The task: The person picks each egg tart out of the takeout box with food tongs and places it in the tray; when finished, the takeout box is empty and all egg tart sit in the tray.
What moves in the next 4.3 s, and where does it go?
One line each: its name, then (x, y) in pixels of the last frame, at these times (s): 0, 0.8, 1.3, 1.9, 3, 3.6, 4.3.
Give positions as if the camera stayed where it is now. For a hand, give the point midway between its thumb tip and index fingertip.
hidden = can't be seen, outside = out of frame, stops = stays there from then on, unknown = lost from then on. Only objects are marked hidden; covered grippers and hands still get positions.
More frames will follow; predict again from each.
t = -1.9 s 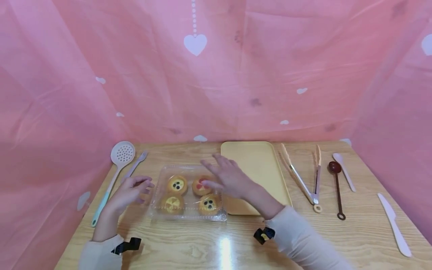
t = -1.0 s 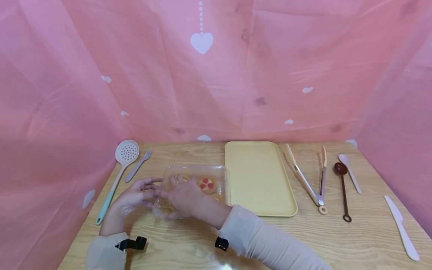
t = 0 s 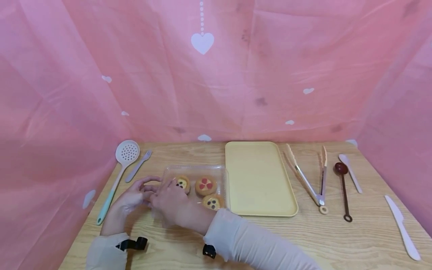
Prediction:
right hand: (164, 209) (163, 206) (159, 205) (200, 197) (223, 197) (222, 196) (223, 176)

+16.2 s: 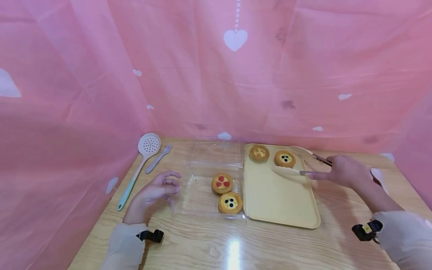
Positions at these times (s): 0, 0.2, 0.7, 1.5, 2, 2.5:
food tongs with cream tips: (317, 167) (317, 167) (294, 164) (263, 183) (257, 183) (255, 183)
right hand: (323, 172) (326, 173) (298, 165) (273, 192) stops

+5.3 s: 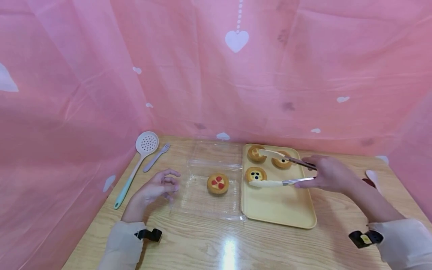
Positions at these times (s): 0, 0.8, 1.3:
food tongs with cream tips: (296, 172) (254, 179) (250, 183)
right hand: (304, 175) (261, 185) (259, 190)

